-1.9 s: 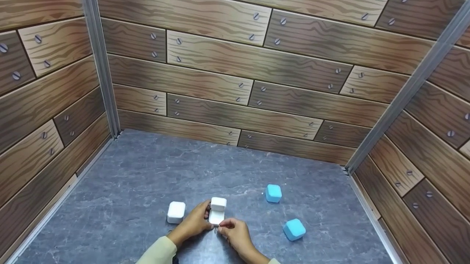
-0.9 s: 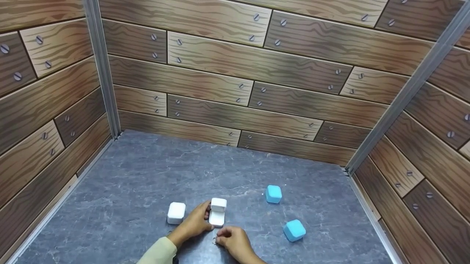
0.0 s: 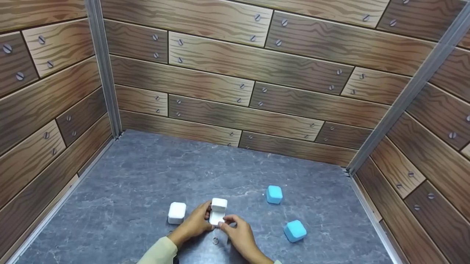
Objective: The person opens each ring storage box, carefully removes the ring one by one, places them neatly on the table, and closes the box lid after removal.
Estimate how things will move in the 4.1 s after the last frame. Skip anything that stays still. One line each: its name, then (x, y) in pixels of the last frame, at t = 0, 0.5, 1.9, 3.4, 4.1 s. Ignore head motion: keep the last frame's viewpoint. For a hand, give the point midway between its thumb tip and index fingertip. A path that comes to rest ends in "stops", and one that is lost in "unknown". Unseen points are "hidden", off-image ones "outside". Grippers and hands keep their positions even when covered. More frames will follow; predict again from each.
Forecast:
right hand: (228, 222) (233, 204) (226, 203) (222, 216) (224, 212)

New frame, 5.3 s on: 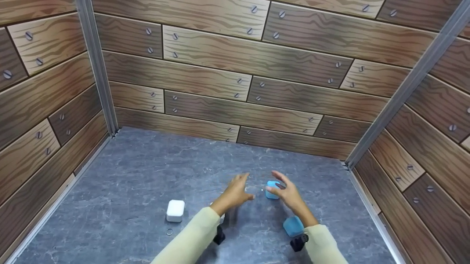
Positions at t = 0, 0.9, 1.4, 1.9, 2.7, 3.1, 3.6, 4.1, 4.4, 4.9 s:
blue ring box: (272, 190) (274, 189) (274, 189) (271, 192) (262, 198) (259, 203) (256, 210) (253, 215) stops
left hand: (259, 186) (276, 187) (278, 190) (274, 193) (266, 198) (263, 203) (259, 210) (257, 214) stops
right hand: (275, 181) (287, 188) (283, 190) (281, 194) (272, 200) (270, 204) (265, 212) (263, 215) stops

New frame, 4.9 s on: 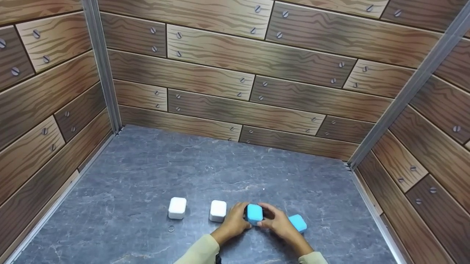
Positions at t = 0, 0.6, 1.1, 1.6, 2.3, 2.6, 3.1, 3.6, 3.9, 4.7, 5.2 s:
right hand: (263, 213) (264, 209) (264, 206) (266, 203) (270, 203) (267, 210) (261, 214) (259, 216) (260, 217) (261, 215) (263, 215)

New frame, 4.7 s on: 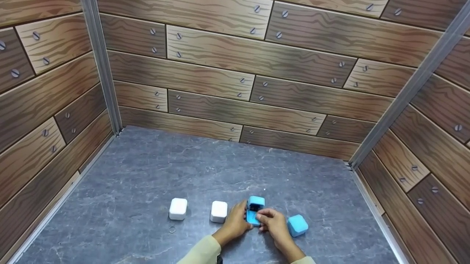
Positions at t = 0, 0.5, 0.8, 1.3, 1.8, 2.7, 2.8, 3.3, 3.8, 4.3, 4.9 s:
small silver ring: (256, 217) (257, 217) (259, 220) (256, 234) (254, 240) stops
right hand: (262, 215) (264, 215) (266, 219) (261, 231) (261, 237) (262, 235) (263, 232) (272, 207) (269, 196) (265, 197) (265, 200)

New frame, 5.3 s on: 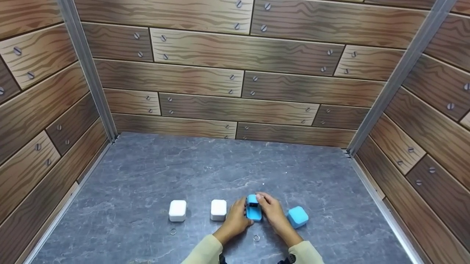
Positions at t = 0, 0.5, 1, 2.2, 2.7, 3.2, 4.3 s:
left hand: (257, 211) (256, 209) (257, 211) (261, 207) (271, 200) (292, 203) (298, 217)
right hand: (263, 196) (261, 200) (259, 208) (262, 205) (281, 200) (306, 202) (304, 214)

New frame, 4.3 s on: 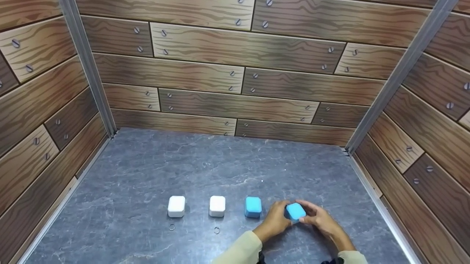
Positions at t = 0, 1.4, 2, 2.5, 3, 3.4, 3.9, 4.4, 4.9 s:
blue ring box: (295, 212) (285, 206) (286, 204) (284, 204) (284, 204) (284, 205) stops
left hand: (297, 214) (286, 205) (287, 202) (287, 206) stops
right hand: (302, 211) (294, 201) (296, 198) (297, 199) (296, 202) (294, 203) stops

